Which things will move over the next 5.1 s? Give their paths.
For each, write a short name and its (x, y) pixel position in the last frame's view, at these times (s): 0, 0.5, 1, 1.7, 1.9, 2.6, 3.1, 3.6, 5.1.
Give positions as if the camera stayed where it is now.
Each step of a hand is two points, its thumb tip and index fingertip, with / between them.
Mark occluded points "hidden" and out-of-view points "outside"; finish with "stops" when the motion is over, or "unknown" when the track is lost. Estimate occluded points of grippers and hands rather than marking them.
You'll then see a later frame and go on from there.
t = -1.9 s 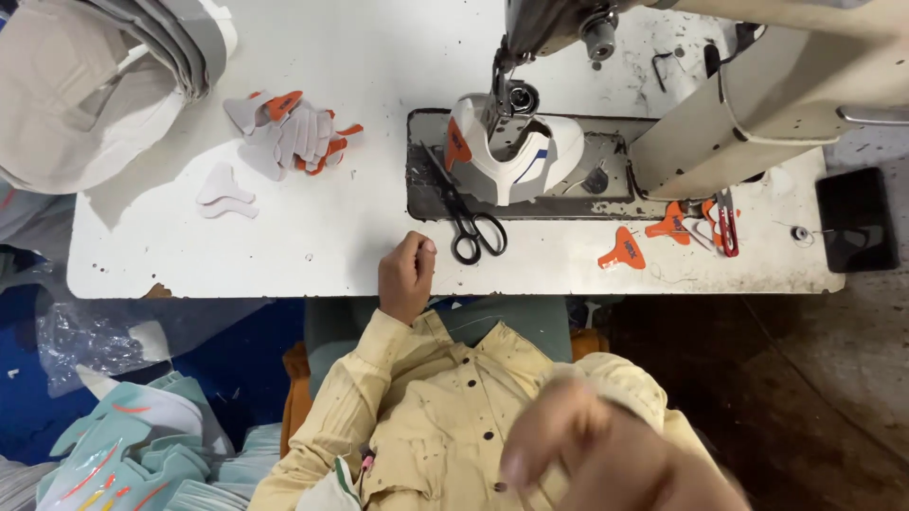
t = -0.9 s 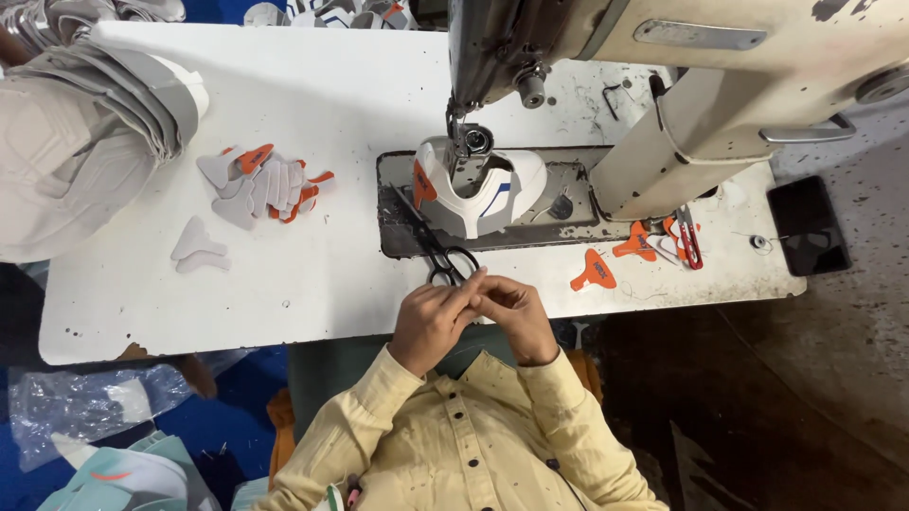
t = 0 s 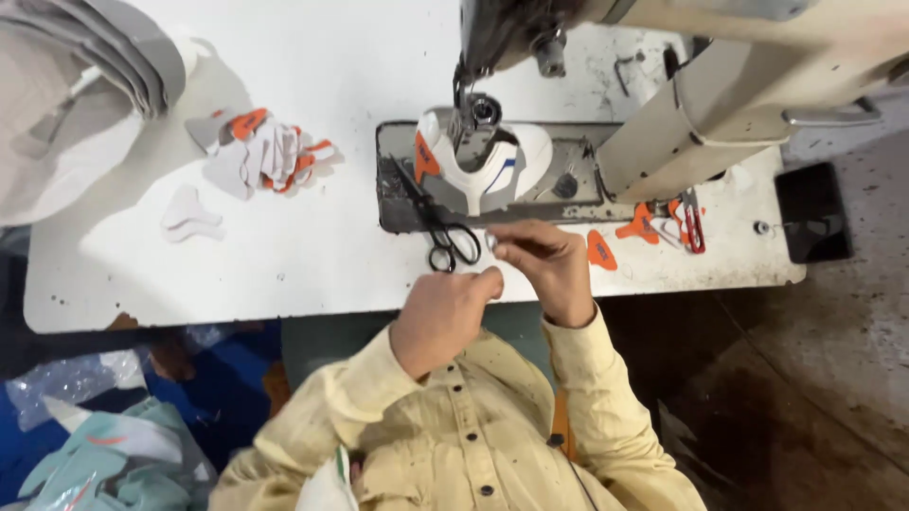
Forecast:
black scissors: (433, 223) (433, 223) (433, 223) (433, 223) (433, 223) (459, 226) (476, 277) (473, 262) (456, 264)
small metal bobbin: (493, 240) (490, 222) (483, 107) (478, 113) (479, 116) (479, 116) (479, 116) (479, 116) hidden
left hand: (478, 279)/(488, 281) (465, 220)/(466, 227) (473, 275)/(481, 278) (460, 295)/(471, 292) (476, 302)/(485, 300) (288, 249)/(303, 246) (354, 325)/(363, 338) (388, 379)/(389, 379) (428, 286)/(413, 265)
right hand: (498, 252)/(496, 232) (497, 232)/(496, 211) (493, 117)/(488, 97) (496, 106)/(497, 97) (509, 155)/(492, 157) (453, 271)/(448, 238) (481, 312)/(469, 302) (476, 301)/(477, 279) (510, 120)/(501, 112)

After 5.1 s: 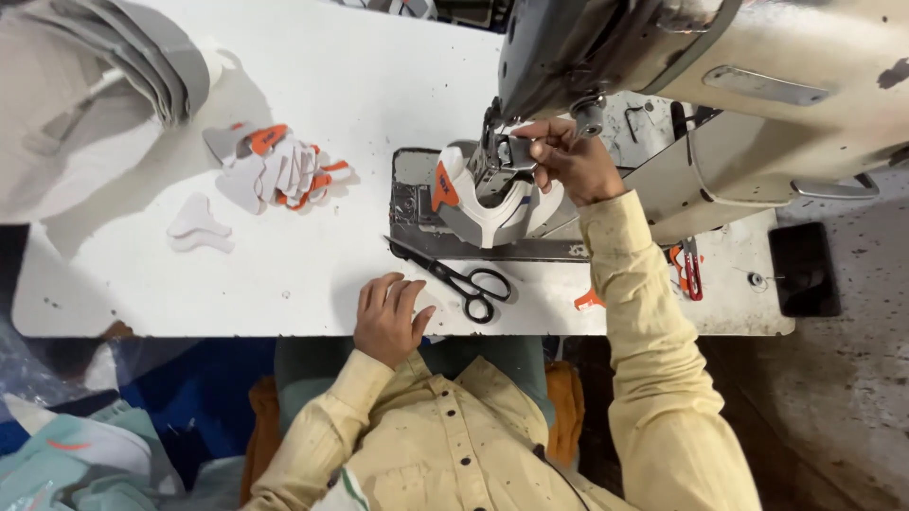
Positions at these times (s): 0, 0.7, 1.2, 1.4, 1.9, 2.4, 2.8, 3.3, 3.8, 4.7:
white and grey shoe upper with orange patch and blue stripe: (487, 213) (487, 213) (469, 195) (463, 198) (446, 213) (439, 203) (456, 179) (476, 152) (477, 150) (475, 138)
left hand: (434, 304)/(420, 281) (438, 301)/(414, 272) (427, 198)/(430, 195) (428, 187)/(447, 187) (416, 202)/(425, 193) (414, 200)/(418, 190) (437, 156)/(431, 148) (469, 125)/(464, 110) (473, 132)/(459, 119) (468, 116)/(457, 105)
right hand: (528, 148)/(518, 139) (546, 112)/(536, 107) (453, 227)/(469, 183) (453, 230)/(473, 185) (473, 219)/(466, 183) (472, 206)/(461, 172) (492, 162)/(494, 166) (515, 149)/(525, 148) (523, 162)/(506, 141) (494, 169)/(508, 119)

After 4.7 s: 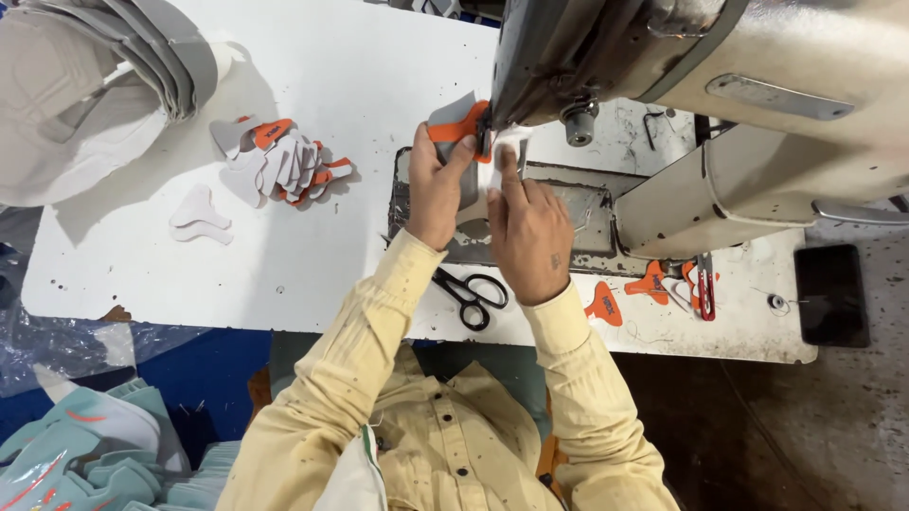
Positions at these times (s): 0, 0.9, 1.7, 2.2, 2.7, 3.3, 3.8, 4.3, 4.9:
black scissors: (462, 291) (462, 291) (462, 291) (462, 291) (462, 291) (462, 291) (462, 291) (462, 291) (457, 309)
white and grey shoe upper with orange patch and blue stripe: (477, 159) (466, 168) (467, 174) (482, 186) (483, 181) (490, 163) (493, 151) (480, 147) (486, 143)
white and grey shoe upper: (68, 116) (68, 116) (68, 116) (68, 116) (68, 116) (68, 116) (68, 116) (68, 116) (68, 135)
left hand: (471, 137)/(461, 124) (426, 164)/(403, 136) (429, 167)/(420, 162) (452, 233)/(459, 196) (473, 234)/(471, 193) (469, 214)/(475, 173) (456, 167)/(472, 146) (432, 177)/(444, 142) (62, 202)/outside
right hand: (493, 193)/(510, 143) (505, 172)/(502, 138) (515, 186)/(515, 149) (518, 198)/(503, 178) (531, 180)/(507, 156) (532, 167)/(514, 147) (605, 220)/(610, 197) (718, 264)/(793, 229) (483, 342)/(486, 318)

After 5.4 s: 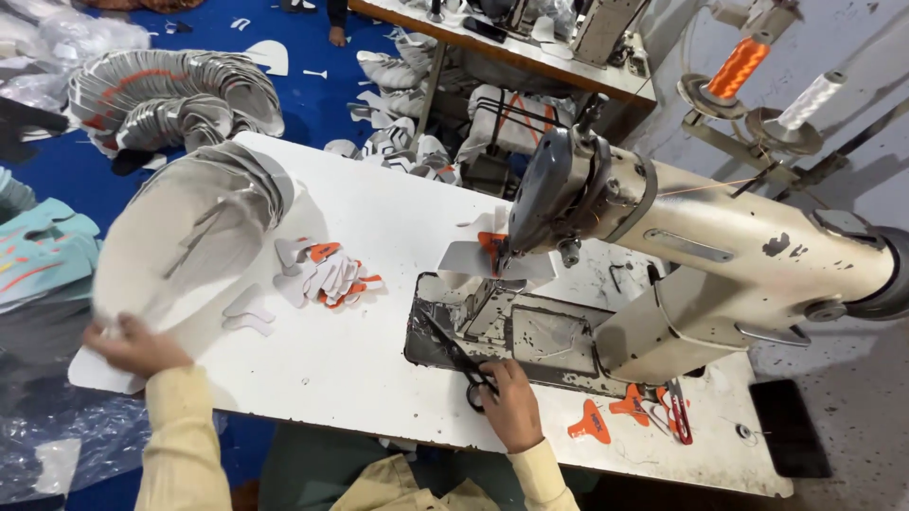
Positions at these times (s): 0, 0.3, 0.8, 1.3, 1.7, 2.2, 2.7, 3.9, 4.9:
white and grey shoe upper: (178, 270) (213, 316) (466, 371) (473, 342) (472, 337) (468, 339) (467, 335) (468, 330) (462, 317)
left hand: (123, 319)/(104, 316) (154, 372)/(128, 361) (421, 356)/(409, 333) (496, 375)/(485, 345) (495, 372)/(472, 331) (479, 375)/(462, 371) (469, 365)/(463, 373) (459, 359)/(454, 366) (470, 356)/(463, 357)
right hand: (481, 392)/(484, 371) (461, 391)/(453, 382) (535, 399)/(540, 409) (523, 397)/(513, 378) (517, 379)/(509, 360) (509, 372)/(502, 355) (511, 369)/(502, 352) (507, 368)/(504, 349) (509, 359)/(502, 342)

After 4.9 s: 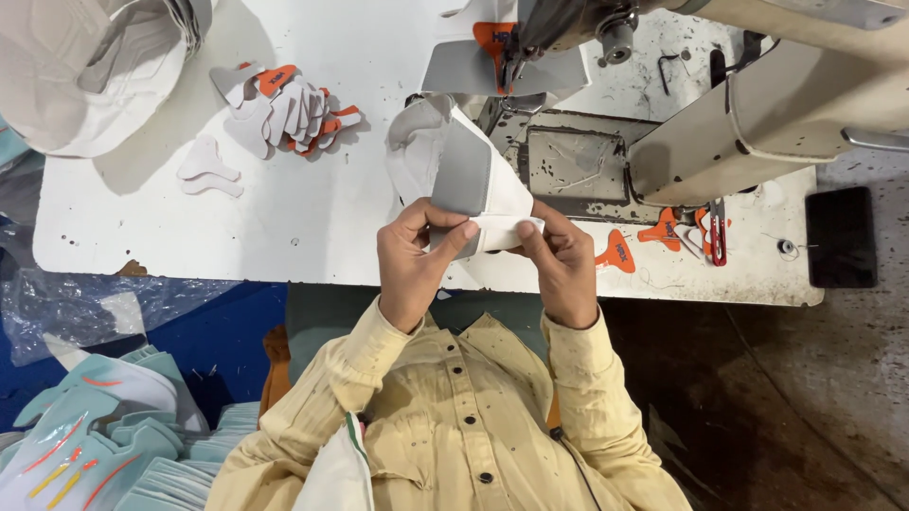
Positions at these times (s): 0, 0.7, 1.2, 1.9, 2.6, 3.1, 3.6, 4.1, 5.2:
white and grey shoe upper: (457, 176) (456, 175) (456, 174) (450, 197) (450, 192) (446, 189) (456, 182) stops
orange Y-shaped logo patch with white back: (206, 163) (206, 163) (206, 163) (206, 163) (159, 133) (348, 224) (439, 232) (467, 219) (470, 231)
left hand: (471, 226)/(463, 227) (477, 222)/(453, 231) (477, 223)/(449, 232) (397, 204)/(380, 188) (173, 148)/(164, 145) (340, 236)/(339, 224) (434, 241)/(431, 236) (464, 230)/(455, 224) (464, 241)/(453, 242)
right hand: (523, 224)/(515, 200) (530, 224)/(512, 203) (519, 227)/(511, 205) (504, 237)/(508, 226) (505, 229)/(502, 214) (500, 224)/(499, 213) (504, 222)/(503, 207) (503, 224)/(504, 209) (489, 235)/(501, 218)

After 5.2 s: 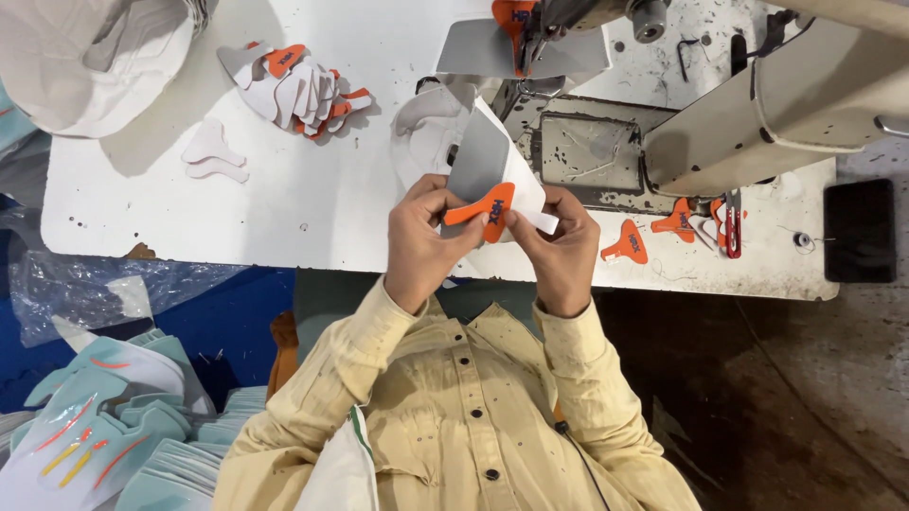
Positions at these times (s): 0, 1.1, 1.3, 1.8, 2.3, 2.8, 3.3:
white and grey shoe upper: (472, 159) (526, 264) (536, 244) (526, 125) (524, 97) (526, 88) (526, 85)
orange Y-shaped logo patch with white back: (489, 210) (505, 283) (512, 255) (511, 115) (512, 96) (512, 87) (511, 86)
left hand: (483, 221)/(470, 221) (508, 300)/(506, 269) (513, 275)/(510, 228) (511, 132)/(500, 61) (510, 109)/(498, 44) (511, 99)/(502, 26) (499, 97)/(491, 29)
right hand: (508, 214)/(520, 197) (573, 291)/(524, 266) (584, 267)/(523, 232) (572, 156)/(533, 105) (587, 123)/(533, 79) (573, 130)/(546, 76) (580, 128)/(555, 96)

